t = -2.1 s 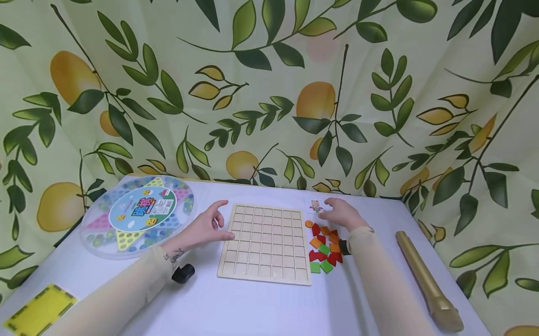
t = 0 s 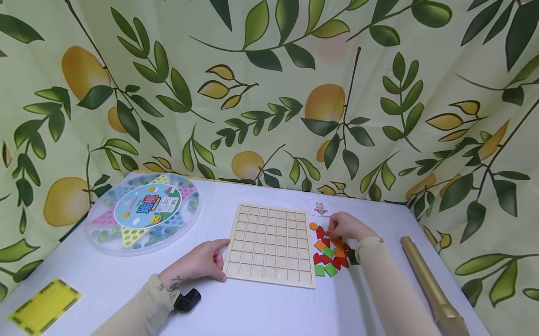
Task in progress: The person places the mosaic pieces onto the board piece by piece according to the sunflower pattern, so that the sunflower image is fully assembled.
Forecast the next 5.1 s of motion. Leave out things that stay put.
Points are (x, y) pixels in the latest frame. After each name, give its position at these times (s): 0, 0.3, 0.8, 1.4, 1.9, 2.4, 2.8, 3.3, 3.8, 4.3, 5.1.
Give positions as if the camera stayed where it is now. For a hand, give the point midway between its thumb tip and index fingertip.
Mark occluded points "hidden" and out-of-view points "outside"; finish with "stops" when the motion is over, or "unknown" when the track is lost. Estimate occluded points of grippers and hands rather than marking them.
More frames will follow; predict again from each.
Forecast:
orange square tile: (328, 233) (304, 217) (276, 221) stops
red triangle tile: hidden hidden (338, 235) (338, 235) (338, 235) (338, 235) (338, 235) (338, 235) (338, 234) (337, 233) (296, 200)
right hand: (332, 236) (308, 219) (280, 220) (276, 220) (276, 220) (276, 220) (280, 217) (325, 219) (340, 238) (342, 239) (298, 201)

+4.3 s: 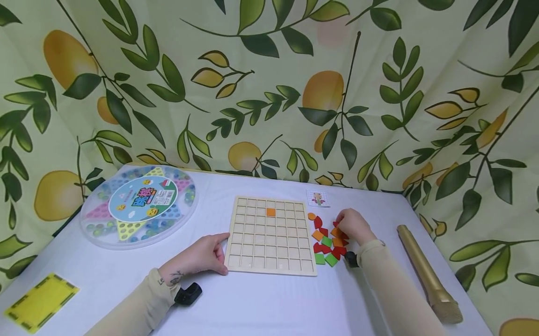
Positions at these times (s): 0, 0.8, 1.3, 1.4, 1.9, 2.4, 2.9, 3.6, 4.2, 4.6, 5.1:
red triangle tile: (335, 224) (294, 192) (264, 202) (263, 204) (261, 209) stops
right hand: (339, 229) (296, 193) (266, 204) (266, 206) (264, 212) (263, 213) (262, 213) (286, 191) (352, 226) (354, 238) (347, 236)

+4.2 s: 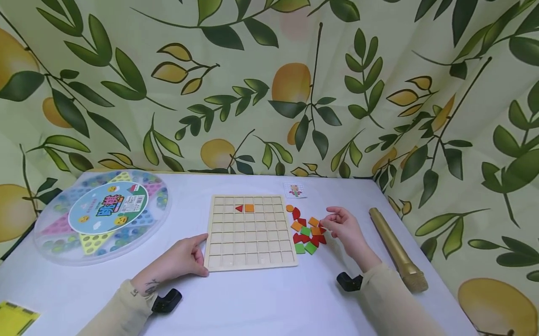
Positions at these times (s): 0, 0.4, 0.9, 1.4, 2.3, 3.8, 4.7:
red triangle tile: (322, 223) (322, 223) (322, 223) (309, 210) (258, 208) stops
right hand: (327, 215) (330, 225) (324, 225) (312, 213) (261, 208) (299, 191) (292, 212)

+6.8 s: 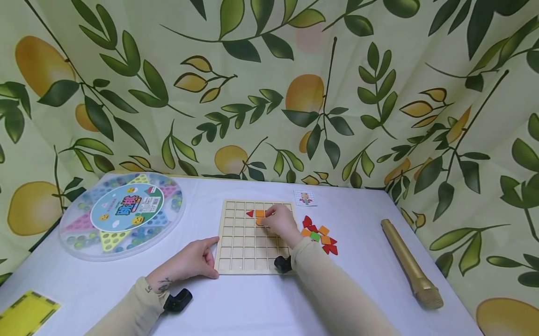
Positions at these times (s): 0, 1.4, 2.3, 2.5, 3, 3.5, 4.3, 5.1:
orange square tile: (323, 231) hidden (251, 218) stops
orange square tile: (325, 240) (325, 240) (325, 240) (325, 240) (325, 240) (325, 240) (325, 239) (304, 222)
right hand: (266, 220) (319, 224) (254, 218) (253, 220) (253, 222) (285, 214) (328, 242) (308, 224)

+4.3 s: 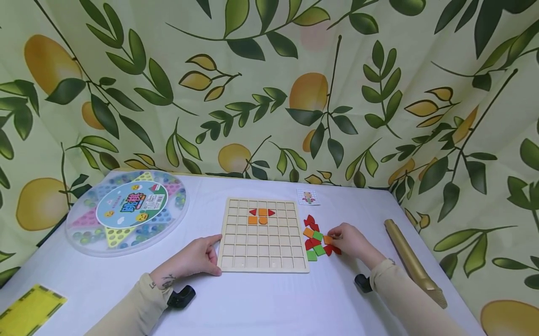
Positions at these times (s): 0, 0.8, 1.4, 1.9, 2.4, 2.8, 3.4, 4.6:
orange square tile: (328, 239) (307, 221) (275, 220) stops
orange square tile: (308, 232) (308, 232) (308, 232) (308, 232) (308, 232) (308, 232) (307, 231) (263, 228)
right hand: (331, 242) (311, 223) (280, 218) (276, 219) (280, 217) (304, 218) (309, 236) (267, 224)

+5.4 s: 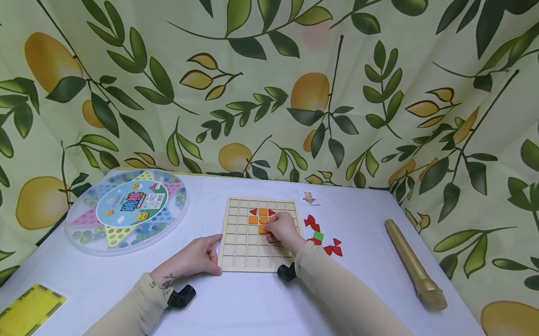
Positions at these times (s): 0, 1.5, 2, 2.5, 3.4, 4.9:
red triangle tile: (337, 242) (337, 242) (336, 241) (312, 220) (274, 229) (273, 230)
right hand: (267, 228) (341, 237) (340, 246) (315, 227) (277, 231) (308, 224)

